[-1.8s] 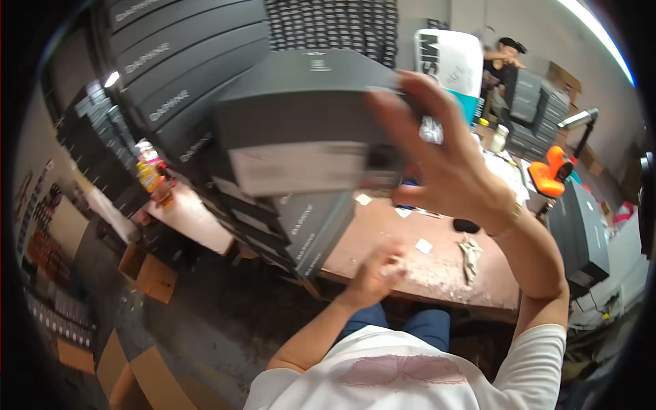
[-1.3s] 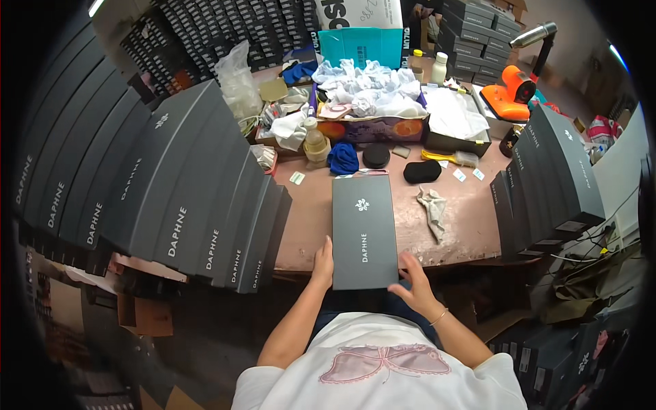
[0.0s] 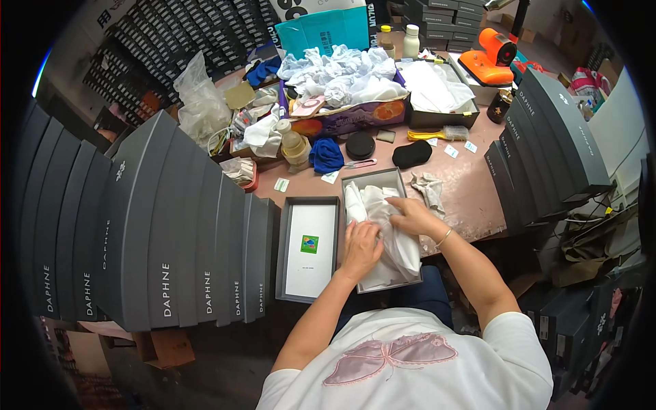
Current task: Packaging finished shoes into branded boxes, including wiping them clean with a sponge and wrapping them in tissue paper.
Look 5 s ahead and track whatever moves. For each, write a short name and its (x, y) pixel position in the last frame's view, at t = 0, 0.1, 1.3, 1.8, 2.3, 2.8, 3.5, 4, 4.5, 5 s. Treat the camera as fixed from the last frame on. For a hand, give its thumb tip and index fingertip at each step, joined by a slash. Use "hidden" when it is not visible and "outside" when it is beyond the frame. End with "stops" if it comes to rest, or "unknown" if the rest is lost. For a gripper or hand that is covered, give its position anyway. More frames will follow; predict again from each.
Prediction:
white slingback high-heel shoe: hidden hidden hidden (349, 239) (400, 194) (379, 285) (346, 259) (345, 279) (355, 301) (360, 295)
white tissue shoe bag: (392, 231) (396, 230) (359, 247) (335, 239) (243, 219) (290, 199) stops
crumpled white paper ball: hidden hidden hidden hidden (411, 200) (383, 272) (390, 242) (395, 221) stops
left hand: (385, 243)/(380, 226) (384, 239)/(380, 222) (354, 245)/(367, 233) (288, 254)/(312, 232) (199, 263)/(224, 237) (370, 277)/(385, 271) (356, 288)/(340, 258) (300, 241)/(316, 227) (324, 266)/(330, 255) (331, 251)/(345, 244)
right hand: (395, 218)/(388, 201) (403, 216)/(398, 198) (378, 191)/(377, 193) (391, 262)/(383, 235) (427, 219)/(434, 194) (394, 242)/(384, 219) (374, 243)/(369, 222) (330, 280)/(334, 267) (352, 316)/(343, 308) (339, 286)/(347, 270)

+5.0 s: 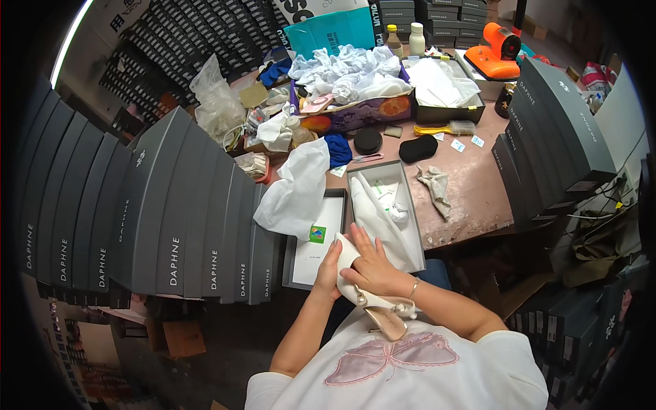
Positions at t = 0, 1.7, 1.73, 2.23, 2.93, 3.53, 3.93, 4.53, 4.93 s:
white slingback high-heel shoe: (363, 285) (346, 289) (347, 291) (355, 280) (359, 279) (368, 275) (353, 261) (372, 261) (380, 265)
crumpled white paper ball: (397, 212) (397, 212) (397, 212) (397, 212) (391, 217) (367, 264) hidden hidden hidden
left hand: (336, 241)/(350, 235) (315, 245)/(330, 242) (314, 246)/(331, 242) (334, 267)/(354, 262) (357, 294)/(356, 271) (376, 297)/(368, 269) (356, 274)/(338, 251) (378, 271)/(374, 258) (389, 273)/(388, 267)
right hand: (341, 274)/(351, 261) (320, 291)/(332, 274) (320, 290)/(332, 275) (355, 308)/(352, 290) (391, 236)/(386, 216) (369, 274)/(357, 240) (359, 266)/(353, 225) (382, 230)/(364, 211) (384, 235)/(367, 215)

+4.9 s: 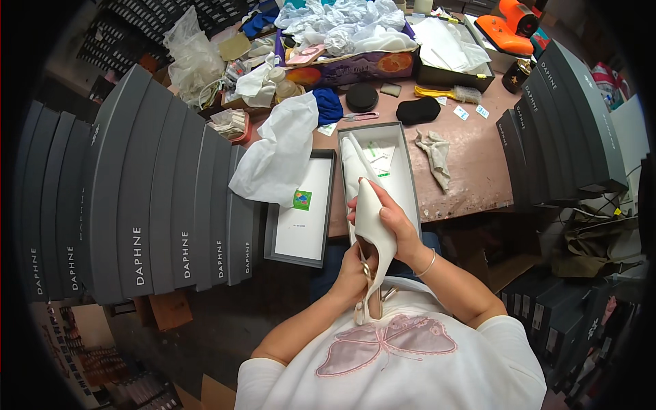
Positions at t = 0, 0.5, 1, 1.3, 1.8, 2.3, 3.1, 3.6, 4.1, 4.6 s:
white slingback high-heel shoe: (373, 242) (368, 241) (331, 228) (321, 226) (318, 232) (303, 238) (321, 234) (328, 229) (311, 224) (307, 203)
white tissue shoe bag: (357, 166) (357, 166) (357, 166) (357, 166) (357, 166) (357, 166) (357, 166) (357, 166) (357, 166) (367, 181)
crumpled white paper ball: hidden hidden hidden hidden hidden (274, 231) (297, 220) (311, 213) hidden hidden
left hand: (382, 250)/(380, 241) (359, 263)/(352, 225) (314, 225)/(329, 214) (300, 226)/(314, 215) (269, 226)/(291, 209) (252, 242)/(265, 210) (266, 241)/(292, 228) (287, 229)/(311, 217) (307, 228)/(337, 213) (297, 211)/(293, 189)
right hand: (381, 211)/(360, 184) (399, 217)/(379, 207) (361, 284)/(357, 232) (357, 260)/(353, 224) (376, 247)/(356, 238) (371, 226)/(352, 229) (391, 216)/(368, 218) (365, 262)/(352, 245) (364, 274)/(355, 263) (372, 228)/(374, 189)

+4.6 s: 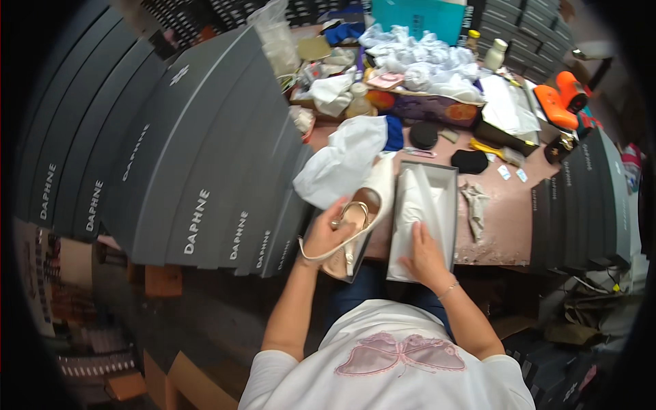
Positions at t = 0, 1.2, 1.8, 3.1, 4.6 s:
white slingback high-heel shoe: hidden (390, 248) (485, 190) (388, 251) (397, 282)
white tissue shoe bag: (418, 213) (351, 263) (420, 220) (416, 210) (416, 210)
crumpled white paper ball: hidden hidden (485, 198) (429, 254) (429, 254)
small translucent strap wrapper: hidden hidden hidden (397, 301) (423, 322)
left hand: (350, 222)/(348, 201) (313, 235)/(343, 237) (419, 240)/(413, 237) (368, 262)/(384, 250) (380, 228)/(395, 225)
right hand: (406, 257)/(419, 223) (425, 262)/(427, 237) (512, 219)/(506, 212) (377, 265)/(380, 238) (387, 276)/(388, 256)

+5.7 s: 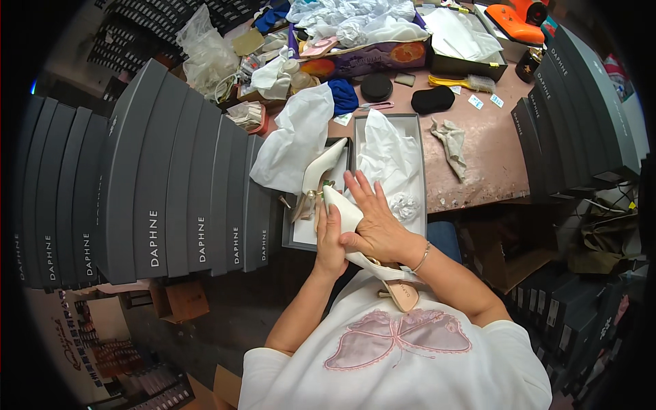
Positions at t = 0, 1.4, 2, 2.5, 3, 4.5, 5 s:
white slingback high-heel shoe: (362, 246) (377, 242) (353, 233) (369, 231) (371, 230) (325, 188) (388, 164)
crumpled white paper ball: (404, 208) (404, 208) (396, 197) (365, 227) hidden (316, 185) hidden
small translucent strap wrapper: (395, 275) hidden (369, 289) (382, 280) (386, 282) (374, 244) (430, 230)
left hand: (329, 206)/(339, 190) (349, 219)/(357, 206) (353, 249)/(367, 226) (368, 254)/(368, 223) (371, 248)/(371, 220) (330, 190)/(343, 185) (393, 171)/(385, 156)
right hand: (338, 245)/(344, 215) (385, 293)/(376, 264) (400, 211)/(395, 193) (377, 241)/(375, 233) (376, 229)/(374, 206) (372, 266)/(376, 234) (435, 235)/(426, 244)

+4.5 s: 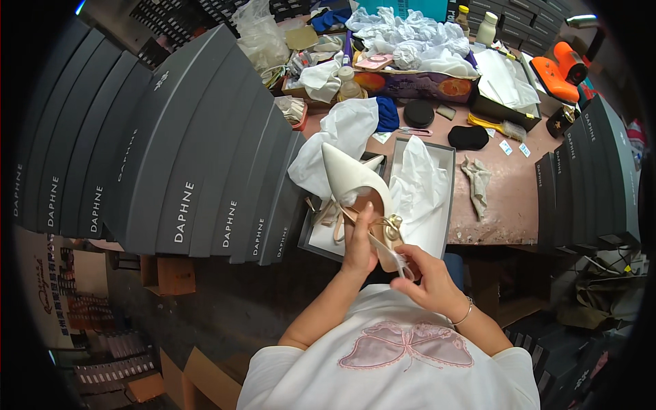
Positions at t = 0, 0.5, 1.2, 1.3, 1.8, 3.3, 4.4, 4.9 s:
white slingback high-heel shoe: (362, 201) (423, 192) (392, 159) (379, 149) (410, 186) (395, 222) (405, 228) (397, 206)
crumpled white paper ball: (355, 196) hidden hidden hidden (397, 165) hidden hidden hidden
small translucent strap wrapper: (400, 264) (448, 261) (431, 274) (456, 279) hidden hidden hidden hidden
left hand: (367, 204)/(378, 202) (427, 200)/(423, 183) (403, 166)/(401, 156) (382, 147)/(389, 139) (396, 173)/(408, 168) (391, 211)/(409, 205) (402, 213)/(426, 206) (395, 207)/(385, 182)
right hand: (395, 284)/(402, 255) (452, 267)/(441, 273) (441, 265)/(434, 274) (464, 277)/(456, 282) (458, 274)/(483, 230) (401, 286)/(410, 261) (399, 286)/(407, 272) (418, 247)/(417, 256)

